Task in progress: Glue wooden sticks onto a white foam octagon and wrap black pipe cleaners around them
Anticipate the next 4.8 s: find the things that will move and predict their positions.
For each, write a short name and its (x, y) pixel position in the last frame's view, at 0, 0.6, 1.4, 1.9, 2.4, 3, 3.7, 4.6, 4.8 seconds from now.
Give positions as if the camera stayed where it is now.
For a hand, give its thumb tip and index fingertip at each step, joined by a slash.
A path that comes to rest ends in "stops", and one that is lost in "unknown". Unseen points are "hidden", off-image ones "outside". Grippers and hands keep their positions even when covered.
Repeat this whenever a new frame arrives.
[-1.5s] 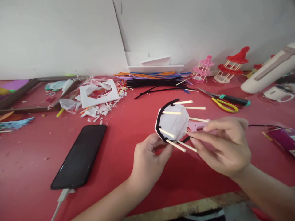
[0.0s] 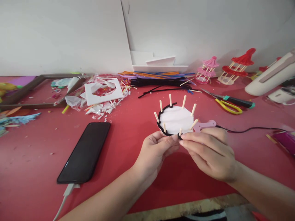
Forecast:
right hand: (190, 145)/(181, 143) (192, 142)/(183, 145) (186, 144)/(184, 141) (189, 143)/(183, 143) (191, 141)/(185, 141) (190, 142)/(186, 144) (188, 146)/(182, 143) (191, 148)/(183, 148) (191, 146)/(186, 147)

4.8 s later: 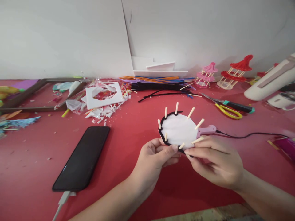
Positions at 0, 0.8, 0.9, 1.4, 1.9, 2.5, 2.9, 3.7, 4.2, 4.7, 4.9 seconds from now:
white foam octagon with wooden sticks and black trim: (178, 131) (176, 129) (176, 129) (175, 131) (173, 130) (175, 133) (175, 129) (172, 127) (178, 125) (180, 122) (179, 122)
left hand: (180, 146)/(175, 145) (180, 148)/(176, 141) (181, 148)/(175, 140) (180, 149)/(172, 137) (178, 147)/(171, 139) (181, 148)/(175, 141) (182, 147)/(177, 140) (180, 146)/(174, 136) (186, 151)/(178, 135) (179, 144)/(174, 146) (179, 144)/(174, 146)
right hand: (192, 153)/(187, 154) (191, 151)/(189, 155) (192, 152)/(189, 155) (191, 154)/(189, 157) (191, 148)/(191, 151) (194, 151)/(188, 158) (190, 150)/(193, 155) (187, 142)/(194, 138) (188, 143)/(194, 139) (187, 142)/(196, 141) (186, 143)/(197, 143)

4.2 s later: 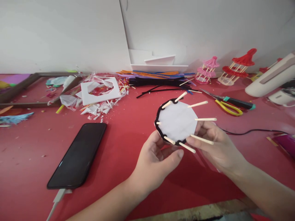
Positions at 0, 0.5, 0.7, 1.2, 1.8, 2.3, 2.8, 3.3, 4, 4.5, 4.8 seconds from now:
white foam octagon with wooden sticks and black trim: (177, 122) (179, 119) (178, 119) (175, 120) (169, 122) (174, 121) (176, 124) (177, 123) (174, 123) (169, 121) (166, 120)
left hand: (184, 148)/(176, 132) (177, 141)/(173, 143) (177, 141)/(172, 143) (180, 142)/(174, 139) (176, 141)/(175, 136) (179, 142)/(178, 139) (183, 149)/(180, 146) (185, 150)/(178, 144) (180, 143)/(177, 136) (178, 142)/(175, 138) (175, 140)/(172, 138)
right hand: (187, 140)/(194, 136) (186, 139)/(195, 138) (185, 140)/(196, 140) (183, 140)/(195, 143) (186, 142)/(176, 139) (191, 145)/(179, 142) (188, 150)/(193, 150) (186, 140)/(186, 136) (187, 136)/(192, 130) (190, 139)/(191, 134) (190, 147)/(186, 147)

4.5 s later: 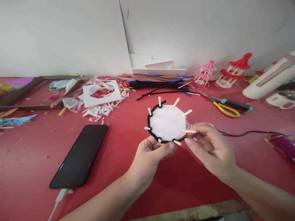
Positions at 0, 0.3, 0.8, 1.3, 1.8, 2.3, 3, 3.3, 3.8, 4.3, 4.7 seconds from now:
white foam octagon with wooden sticks and black trim: (167, 123) (165, 122) (151, 116) (147, 113) (152, 115) stops
pink hot glue gun: (190, 128) (190, 128) (190, 128) (195, 133) (201, 140) (200, 139) (202, 138) (203, 137) (204, 135) (205, 134) (197, 127)
left hand: (176, 143)/(173, 139) (173, 141)/(171, 139) (161, 132)/(158, 131) (158, 129)/(154, 131) (162, 131)/(159, 131) stops
right hand: (188, 141)/(189, 136) (188, 148)/(184, 148) (204, 132)/(196, 116) unknown

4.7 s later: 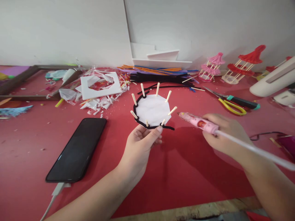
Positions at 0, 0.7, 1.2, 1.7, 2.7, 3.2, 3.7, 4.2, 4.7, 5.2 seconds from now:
white foam octagon with wooden sticks and black trim: (153, 110) (167, 118) (171, 117) (172, 118) (175, 118) (173, 118) (172, 117) (173, 117) (166, 116) (152, 111)
pink hot glue gun: (201, 123) (197, 139) stops
left hand: (163, 127)/(159, 128) (177, 136)/(173, 134) (179, 136)/(176, 132) (181, 138)/(177, 132) (179, 140)/(176, 129) (182, 138)/(173, 126) (180, 136)/(171, 125) (180, 137)/(170, 124) (176, 135)/(166, 125) (161, 125)/(154, 120)
right hand: (207, 128)/(203, 126) (192, 141)/(188, 143) (195, 136)/(194, 138) (193, 134)/(192, 135) (190, 138)/(197, 127) (184, 138)/(192, 128) (183, 136)/(191, 126) (185, 135)/(190, 126) (202, 121)/(205, 117) (201, 130)/(194, 125)

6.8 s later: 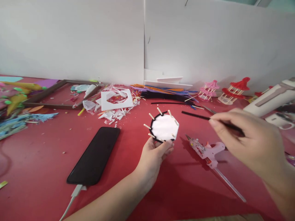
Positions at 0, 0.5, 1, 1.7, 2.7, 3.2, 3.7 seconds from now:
white foam octagon with wooden sticks and black trim: (164, 128) (169, 129) (173, 130) (175, 132) (171, 128) (172, 130) (166, 125)
black pipe cleaner: (214, 120) (196, 143) (203, 141) (204, 142) (206, 143) (206, 144) (204, 138)
left hand: (172, 140)/(166, 136) (176, 142)/(170, 136) (181, 145)/(173, 136) (182, 146)/(175, 137) (180, 142)/(170, 136) (179, 142)/(171, 136) (174, 138)/(167, 136)
right hand: (215, 123)/(210, 122) (193, 148)/(187, 146) (195, 145)/(187, 145) (194, 148)/(184, 147) unknown

